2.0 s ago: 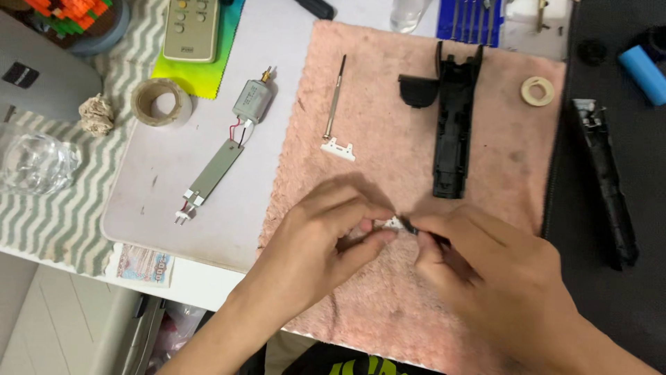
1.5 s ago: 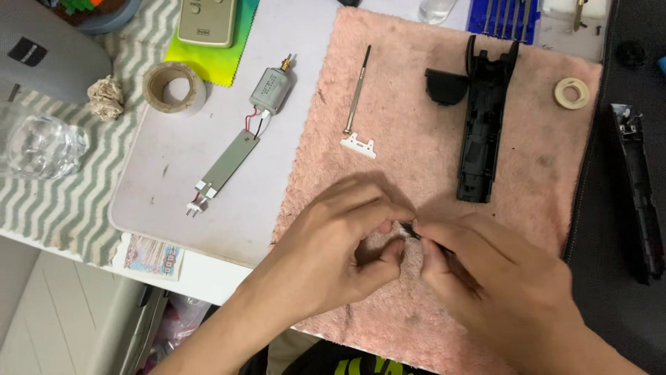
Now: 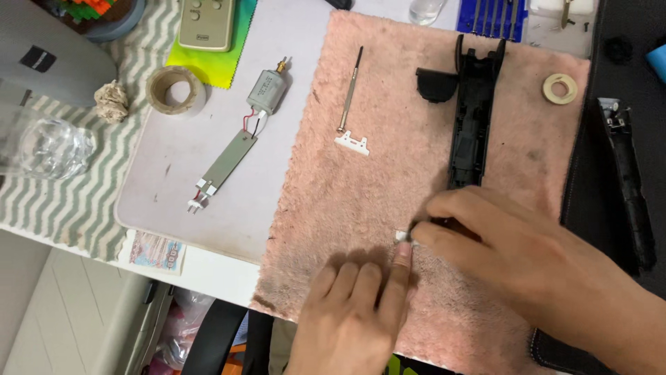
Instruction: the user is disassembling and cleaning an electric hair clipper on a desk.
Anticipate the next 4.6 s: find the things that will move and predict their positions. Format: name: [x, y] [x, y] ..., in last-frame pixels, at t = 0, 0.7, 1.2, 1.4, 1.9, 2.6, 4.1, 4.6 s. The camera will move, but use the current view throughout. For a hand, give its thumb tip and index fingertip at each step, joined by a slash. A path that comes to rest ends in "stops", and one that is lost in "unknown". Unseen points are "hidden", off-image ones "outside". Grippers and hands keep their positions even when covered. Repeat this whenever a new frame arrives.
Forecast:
small black cleaning brush: [429, 223] [437, 200] [548, 184] [531, 203] [539, 203] [530, 200] [438, 269] [421, 248]
small white plastic cam follower: [402, 236] [408, 237] [411, 145] [432, 79] [438, 71] stops
flat white clipper blade piece: [352, 144] [352, 144] [355, 143] [356, 143] [358, 142] hidden [410, 253] [408, 251]
left hand: [411, 274]/[405, 245] [405, 274]/[404, 245] [425, 155]/[446, 133] [445, 94]/[474, 41] [356, 151]/[377, 124] [422, 260]/[430, 258] [393, 306]/[406, 275] [393, 304]/[401, 275]
right hand: [455, 251]/[418, 236] [470, 225]/[420, 212] [587, 188]/[561, 177] [586, 209]/[552, 196] [578, 208]/[556, 196] [539, 213]/[540, 203] [438, 268]/[428, 272] [433, 240]/[422, 241]

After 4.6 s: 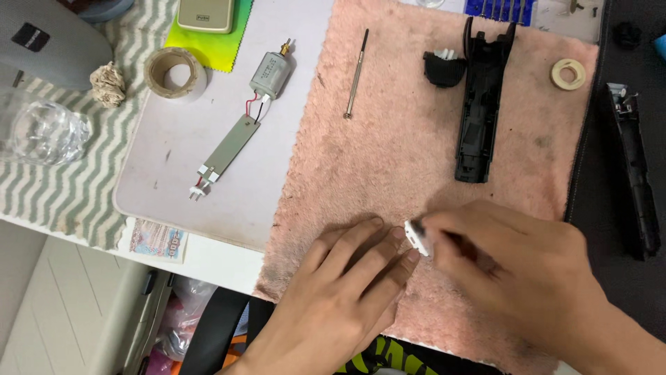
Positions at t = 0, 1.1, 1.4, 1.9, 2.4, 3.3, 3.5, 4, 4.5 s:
small black cleaning brush: [432, 232] [499, 219] [514, 247] [508, 238] [523, 225] [546, 229] [574, 238] outside [561, 223]
flat white clipper blade piece: [416, 237] [429, 249] [431, 222] [457, 243] [434, 197] hidden hidden [449, 54] [449, 54]
cream plastic ring: [568, 74] [568, 74] [568, 74] [568, 74] [568, 74] [568, 74] [573, 72] [584, 94] [514, 229]
left hand: [404, 289]/[412, 260] [433, 268]/[435, 232] [440, 239]/[437, 218] [467, 262]/[462, 245] [442, 216]/[444, 172] [556, 49]/[571, 21] [583, 93]/[624, 33] [600, 130]/outside [536, 277]/[526, 149]
right hand: [445, 224]/[433, 225] [521, 228]/[517, 216] [518, 263]/[524, 232] [498, 260]/[525, 232] [524, 235]/[538, 219] [551, 234]/[550, 227] [577, 238]/[574, 235] outside [564, 230]/[559, 219]

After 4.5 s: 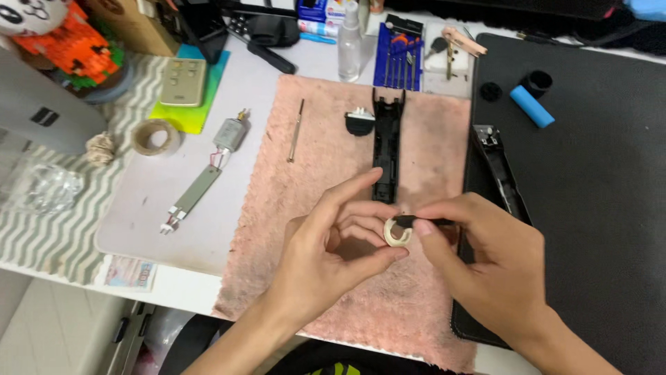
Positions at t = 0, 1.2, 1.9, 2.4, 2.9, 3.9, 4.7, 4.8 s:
small black cleaning brush: [418, 221] [401, 229] [417, 211] [450, 193] [633, 119] [543, 170] [444, 210] [438, 201]
cream plastic ring: [398, 231] [394, 234] [344, 91] [347, 101] stops
round black end cap: [490, 92] [490, 92] [490, 92] [490, 92] [490, 92] [451, 170] [418, 204] [421, 208]
left hand: [402, 259]/[374, 170] [398, 261]/[381, 186] [349, 98]/[347, 69] [354, 110]/[359, 93] [495, 100]/[511, 79] [461, 199]/[472, 114] [423, 228]/[440, 148] [425, 233]/[443, 154]
right hand: [421, 225]/[417, 218] [412, 243]/[406, 232] [428, 224]/[422, 217] [466, 203]/[459, 180] [628, 121]/[636, 116] [535, 178]/[544, 162] [450, 207]/[446, 204] [447, 209]/[441, 203]

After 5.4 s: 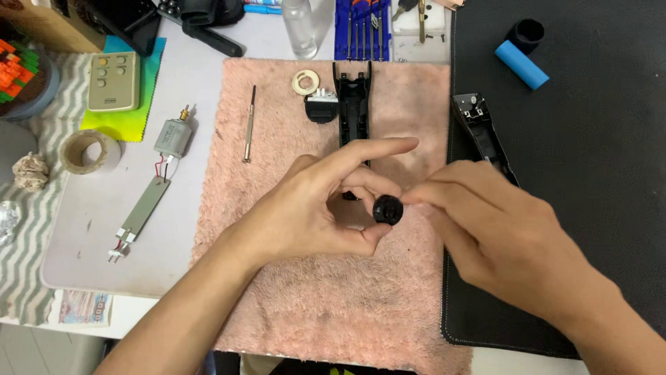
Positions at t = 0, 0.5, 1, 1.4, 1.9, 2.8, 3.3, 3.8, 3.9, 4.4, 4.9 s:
small black cleaning brush: hidden hidden hidden hidden hidden [419, 181] [417, 209] [419, 186] [433, 175] [419, 179] hidden
round black end cap: [388, 209] [400, 214] [399, 209] [394, 220] [393, 231] [395, 194] [385, 184] [401, 191] [400, 188] [401, 192] [406, 201]
left hand: [386, 236]/[412, 142] [401, 242]/[409, 120] [399, 235]/[406, 121] [397, 250]/[421, 146] [394, 261]/[432, 168] [400, 228]/[404, 132] [393, 212]/[399, 173] [401, 226]/[413, 160] [399, 221]/[413, 135] [387, 220]/[412, 116] [394, 229]/[418, 120]
right hand: [428, 208]/[404, 199] [425, 203]/[409, 200] [439, 197]/[418, 198] [429, 205]/[401, 221] [426, 221]/[394, 238] [443, 174]/[433, 183] [438, 201]/[430, 202] [440, 189]/[442, 185] [448, 179]/[450, 181] [446, 174]/[428, 177] [430, 195]/[403, 200]

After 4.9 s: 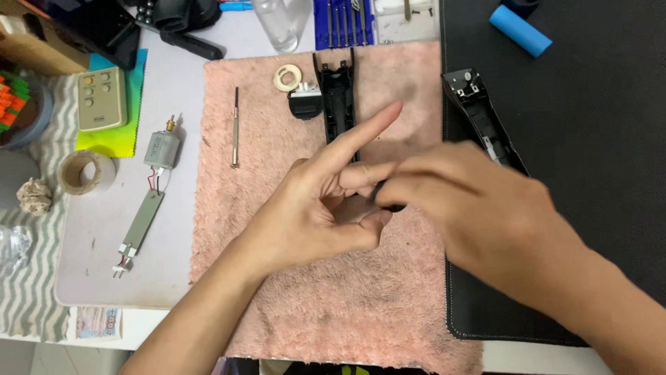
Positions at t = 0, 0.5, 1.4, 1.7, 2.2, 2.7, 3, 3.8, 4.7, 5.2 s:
small black cleaning brush: hidden hidden [424, 136] [492, 90] [586, 26] hidden hidden [393, 142] [393, 183] [393, 191]
round black end cap: [388, 196] [379, 175] [278, 80] [273, 83] stops
black cylindrical collar: [523, 5] [523, 5] [523, 5] [523, 5] [523, 5] outside [416, 101] [342, 169] [344, 186] [352, 174]
left hand: [382, 225]/[393, 107] [385, 197]/[372, 94] [282, 94]/[260, 35] [259, 84]/[254, 47] [271, 81]/[279, 63] [283, 94]/[297, 75] [365, 184]/[340, 76] [371, 204]/[354, 139] [377, 197]/[350, 169] [373, 211]/[367, 156]
right hand: [416, 187]/[387, 195] [429, 175]/[403, 177] [447, 136]/[437, 130] [547, 66]/[552, 38] [557, 36]/[589, 27] outside [460, 95]/[499, 88] [408, 158]/[383, 128] [380, 185]/[430, 218] [388, 193]/[387, 184]

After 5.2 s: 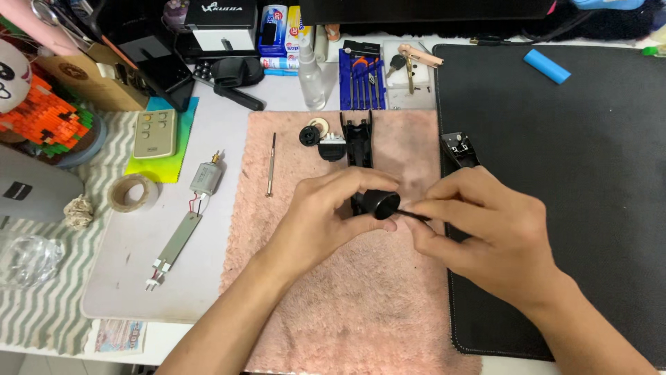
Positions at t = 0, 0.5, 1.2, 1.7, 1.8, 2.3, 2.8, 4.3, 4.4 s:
small black cleaning brush: [414, 216] [430, 215] [414, 210] [579, 95] [602, 86] hidden hidden hidden [511, 179]
black cylindrical collar: [381, 203] [383, 203] [386, 193] [286, 132] [284, 131] [282, 135] [293, 139] stops
blue cylindrical battery: [546, 66] [546, 66] [546, 66] [546, 66] [546, 66] [534, 63] [393, 153] [398, 149] [398, 149]
black clipper housing half with metal switch: [461, 154] [461, 154] [461, 154] [461, 154] [461, 154] [461, 154] hidden [373, 207] [376, 206]
left hand: [397, 232]/[396, 189] [393, 223]/[399, 187] [391, 213]/[398, 166] [297, 142]/[281, 118] [294, 142]/[278, 118] [286, 147]/[277, 119] [300, 154]/[287, 122] [374, 177]/[403, 172] [373, 179]/[402, 161]
right hand: [410, 218]/[411, 210] [408, 210]/[394, 209] [402, 210]/[400, 195] [582, 91]/[601, 84] [605, 82]/[597, 53] [543, 75]/[550, 80] [385, 155]/[388, 145] [467, 193]/[449, 158] [485, 191]/[457, 156]

